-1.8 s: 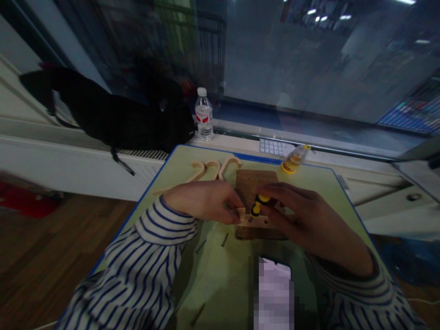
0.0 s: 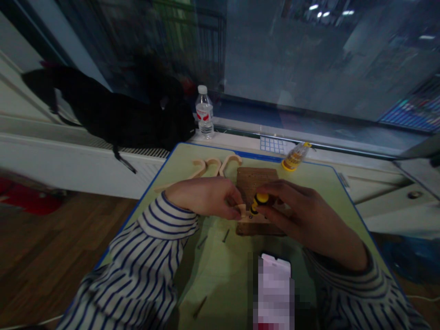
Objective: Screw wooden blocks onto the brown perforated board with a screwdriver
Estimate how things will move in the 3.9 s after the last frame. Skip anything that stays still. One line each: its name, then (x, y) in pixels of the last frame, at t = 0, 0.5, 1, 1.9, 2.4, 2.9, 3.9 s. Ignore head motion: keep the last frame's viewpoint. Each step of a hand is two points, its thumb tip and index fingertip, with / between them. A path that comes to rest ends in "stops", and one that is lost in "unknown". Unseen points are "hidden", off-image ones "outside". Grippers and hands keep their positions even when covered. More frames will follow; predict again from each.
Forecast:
left hand: (239, 217)/(242, 217) (240, 218)/(243, 218) (240, 218)/(242, 218) (240, 217)/(244, 218) (244, 220)/(247, 216) (257, 216)/(254, 213) (259, 212)/(271, 207)

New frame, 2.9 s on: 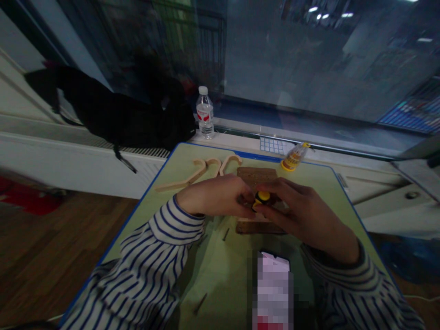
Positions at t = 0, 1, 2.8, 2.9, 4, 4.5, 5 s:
left hand: (257, 214)/(254, 212) (258, 211)/(271, 206) unknown

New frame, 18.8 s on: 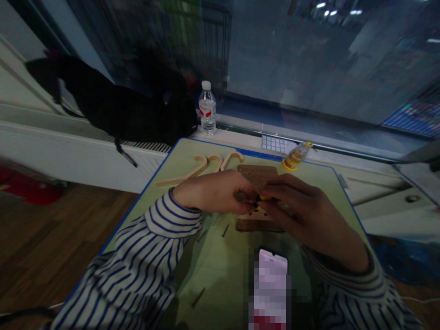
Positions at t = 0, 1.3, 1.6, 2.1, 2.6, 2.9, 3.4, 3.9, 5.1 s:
left hand: (252, 210)/(257, 210) (259, 207)/(262, 207) (258, 204)/(264, 209) (256, 208)/(259, 209) (252, 209)/(256, 211) (255, 209)/(257, 208) (254, 210)/(262, 212) (259, 211)/(266, 210) (257, 213)/(262, 214)

